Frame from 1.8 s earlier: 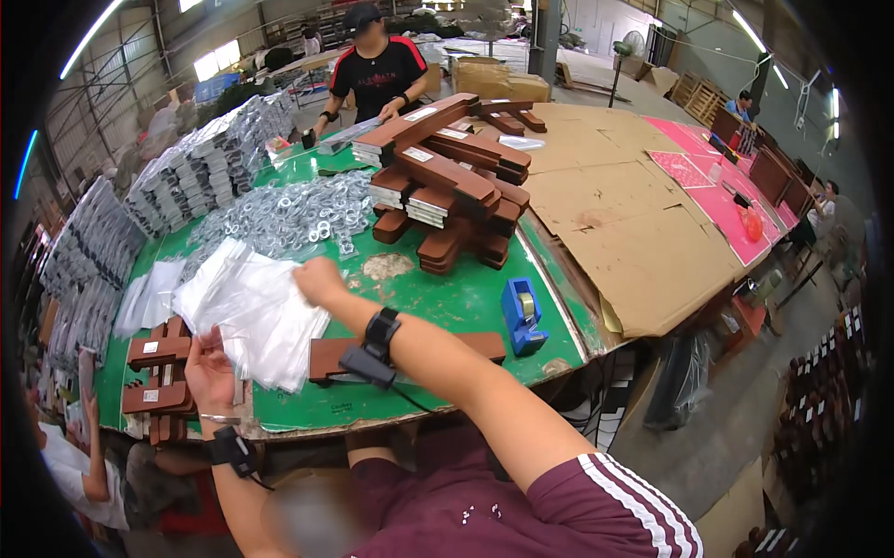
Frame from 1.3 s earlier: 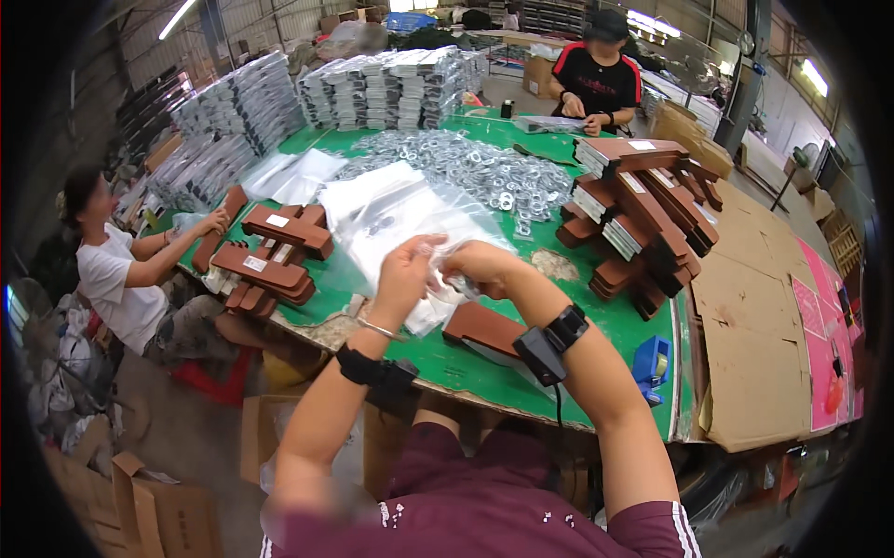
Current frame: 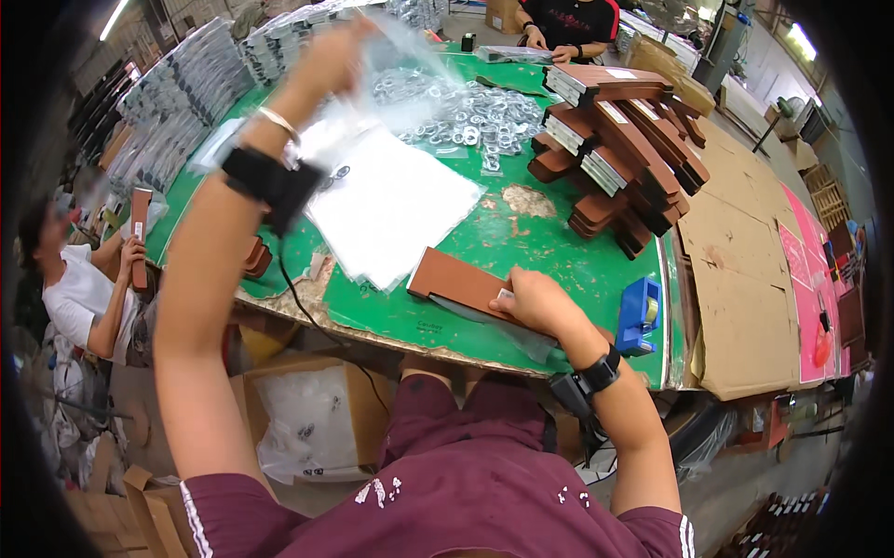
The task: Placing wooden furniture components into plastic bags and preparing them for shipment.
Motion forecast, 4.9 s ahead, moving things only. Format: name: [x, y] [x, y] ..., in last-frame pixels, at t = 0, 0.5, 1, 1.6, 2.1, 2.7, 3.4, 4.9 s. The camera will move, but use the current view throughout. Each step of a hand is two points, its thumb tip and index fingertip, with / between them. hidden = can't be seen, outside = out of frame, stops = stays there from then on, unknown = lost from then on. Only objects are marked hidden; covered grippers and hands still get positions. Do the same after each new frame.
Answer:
brown wooden component bundle: [500, 299] [496, 303] [482, 309] [525, 329] [499, 312] [522, 306] [516, 306] [515, 277]
clear plastic bag: [398, 77] [441, 228] [438, 238] [436, 230] [381, 212] [472, 230] [483, 267] [515, 275]
left hand: [362, 52]/[363, 45] [429, 208]/[433, 221] [408, 208]/[410, 207] [459, 234]/[463, 218] [491, 197]/[476, 198] [492, 276]/[484, 262] [577, 334]/[570, 322] [564, 390]/[557, 384]
right hand: [493, 306]/[514, 291] [484, 326]/[510, 292] [477, 350]/[490, 297] [505, 349]/[508, 325] [488, 337]/[517, 289] [518, 297]/[508, 294] [510, 330]/[506, 287] [511, 277]/[513, 255]

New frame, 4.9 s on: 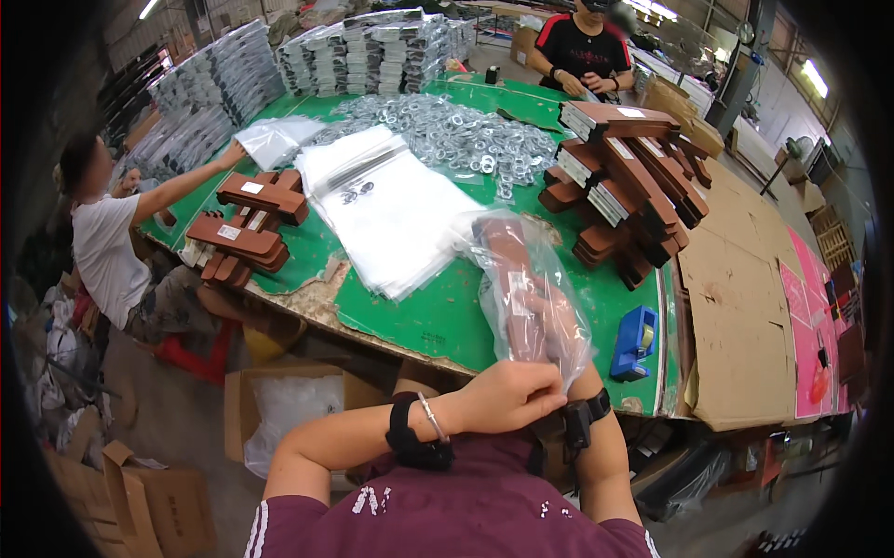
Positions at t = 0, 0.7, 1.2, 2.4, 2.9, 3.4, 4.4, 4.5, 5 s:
brown wooden component bundle: [522, 304] [521, 288] [521, 297] [547, 280] [551, 277] [518, 279] [518, 272] [515, 273] [513, 279]
clear plastic bag: [524, 290] [522, 287] [524, 314] [549, 317] [558, 312] [522, 318] [518, 312] [520, 312] [526, 308]
left hand: [560, 402]/[554, 396] [494, 395]/[479, 388] [532, 459]/[528, 448] [466, 241]/[452, 252] [504, 219]/[504, 225] [443, 227]/[449, 238] [450, 259]/[455, 265] [451, 262]/[456, 268] [454, 268]/[457, 275]
right hand: [520, 297]/[524, 278] [530, 280]/[519, 264] [518, 290]/[532, 270] [553, 318]/[566, 280] [547, 327]/[559, 292] [519, 325]/[532, 282] [524, 314]/[536, 276] [524, 316]/[533, 276] [508, 266]/[513, 257]

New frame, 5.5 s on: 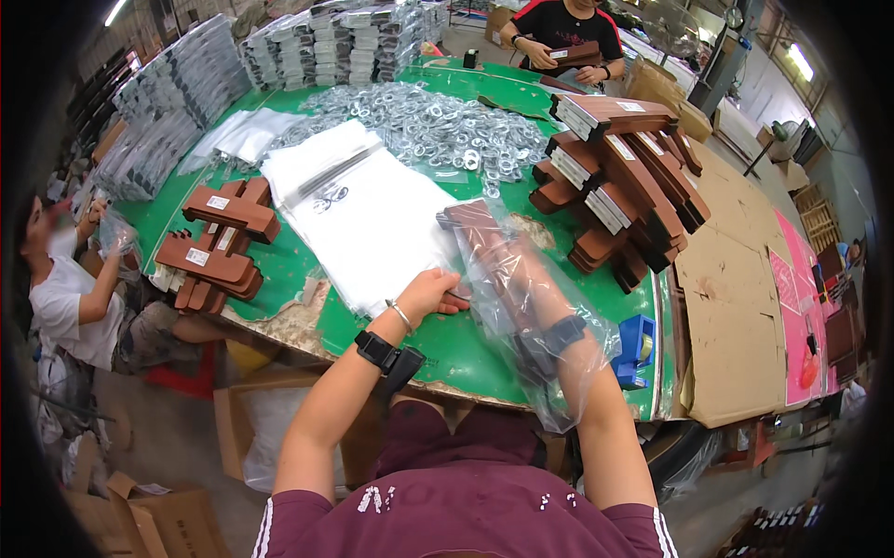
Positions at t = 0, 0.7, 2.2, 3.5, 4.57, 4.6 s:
brown wooden component bundle: [503, 280] [509, 275] [512, 283] [561, 317] stops
clear plastic bag: [524, 307] [526, 303] [514, 310] [513, 311] [584, 284] [585, 281]
left hand: [458, 273]/[457, 285] [465, 272]/[464, 283] [416, 230]/[416, 228] [407, 189]/[403, 189] [429, 134]/[447, 149] [433, 133]/[451, 150]
right hand: [493, 240]/[497, 232] [504, 233]/[500, 222] [468, 284]/[475, 243] [521, 446]/[531, 415] [725, 371]/[707, 360] [731, 366]/[713, 356]

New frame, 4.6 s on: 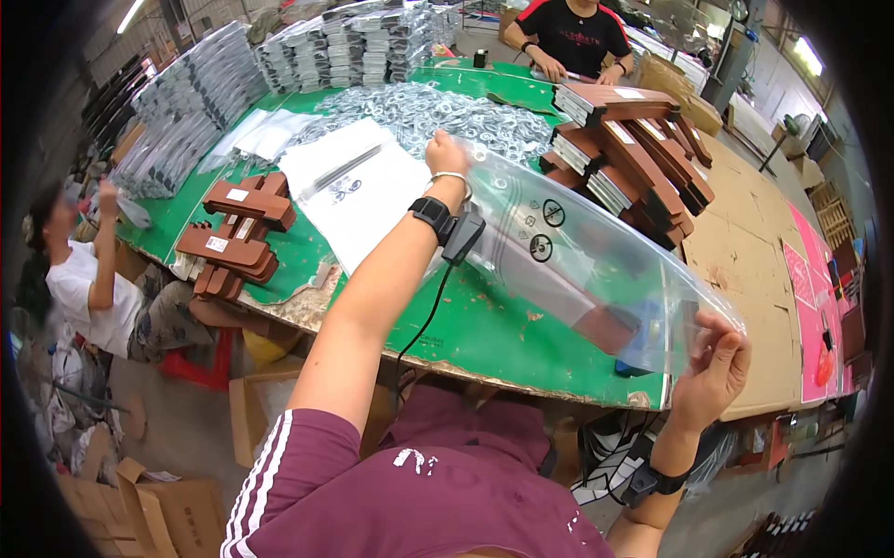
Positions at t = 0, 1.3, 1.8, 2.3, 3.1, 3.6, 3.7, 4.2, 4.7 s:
brown wooden component bundle: [548, 289] [514, 302] [521, 296] [536, 277] [529, 267] [527, 266] [527, 266] [535, 274] [527, 280]
clear plastic bag: [583, 258] [509, 337] [524, 327] [540, 316] [534, 304] [531, 301] [532, 302] [541, 299] [536, 296]
left hand: [436, 126]/[454, 142] [434, 258]/[432, 262] [472, 253]/[484, 262] [493, 242]/[510, 248] [476, 234]/[516, 242] stops
right hand: [736, 338]/[716, 329] [543, 429]/[532, 416] [524, 362]/[550, 310] [536, 356]/[555, 301] [544, 356]/[553, 303] [547, 353]/[557, 295] [545, 352]/[555, 295] [538, 280]/[555, 250] [542, 274]/[538, 259]

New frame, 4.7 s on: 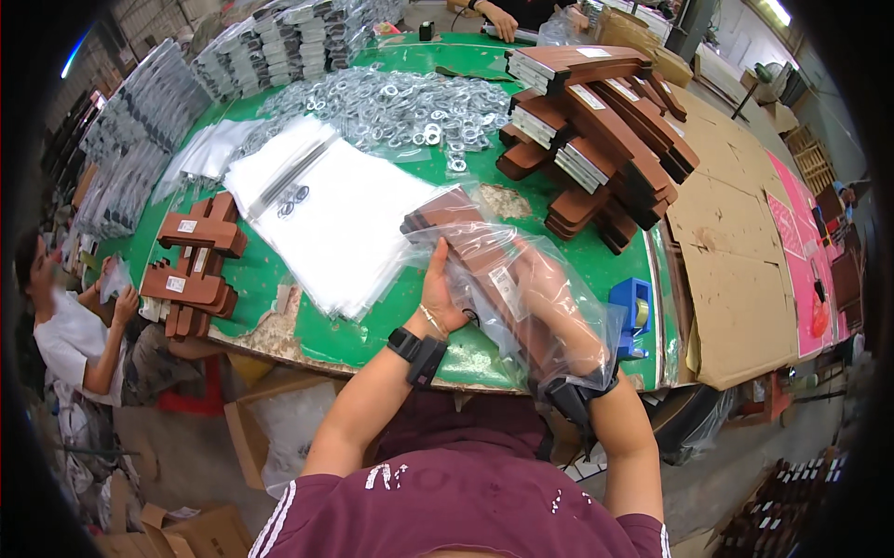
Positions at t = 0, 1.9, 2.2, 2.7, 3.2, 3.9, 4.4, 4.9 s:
brown wooden component bundle: [500, 285] [506, 281] [505, 283] [500, 280] [494, 286] [495, 284] [516, 271] [528, 267]
left hand: [442, 236]/[483, 237] [465, 245]/[496, 242] [448, 246]/[425, 228] [447, 279]/[443, 265] [453, 261]/[449, 241] [458, 263]/[452, 247] [460, 293]/[450, 255] [448, 289]/[445, 272]
right hand: [518, 264]/[512, 247] [508, 265]/[504, 258] [493, 285]/[484, 276] [488, 295]/[511, 245] [482, 304]/[495, 251] [483, 319]/[499, 259] [519, 287]/[513, 238] [528, 285]/[524, 243]

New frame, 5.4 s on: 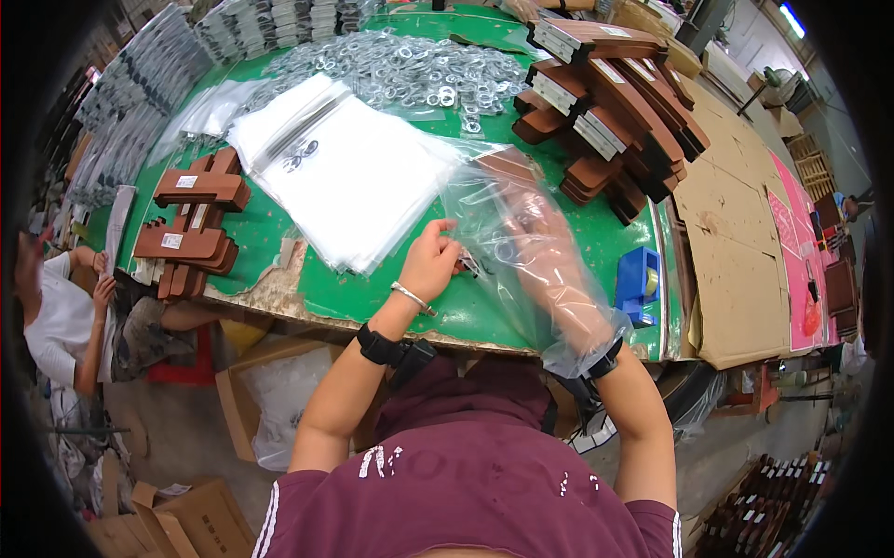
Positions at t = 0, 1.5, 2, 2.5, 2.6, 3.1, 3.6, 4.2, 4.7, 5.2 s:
brown wooden component bundle: [538, 230] [542, 235] [541, 249] [530, 236] [530, 236] [526, 229] stops
clear plastic bag: [528, 254] [528, 263] [531, 272] [524, 264] [525, 265] [515, 266] [511, 274] [506, 280] [502, 269] [498, 267]
left hand: [455, 244]/[453, 226] [462, 169]/[430, 119] [498, 167]/[468, 161] [485, 152]/[457, 146] [484, 152]/[455, 140] [502, 224]/[516, 181] [464, 376]/[500, 348] [456, 348]/[493, 333] [461, 398]/[484, 404] [482, 395]/[461, 371]
right hand: [522, 250]/[513, 216] [542, 312]/[546, 259] [563, 352]/[596, 320] [567, 341]/[588, 309] [566, 337]/[586, 308] [551, 350]/[567, 316] [584, 348]/[596, 325] [606, 355]/[611, 334] [584, 349]/[563, 341] [577, 355]/[564, 343]

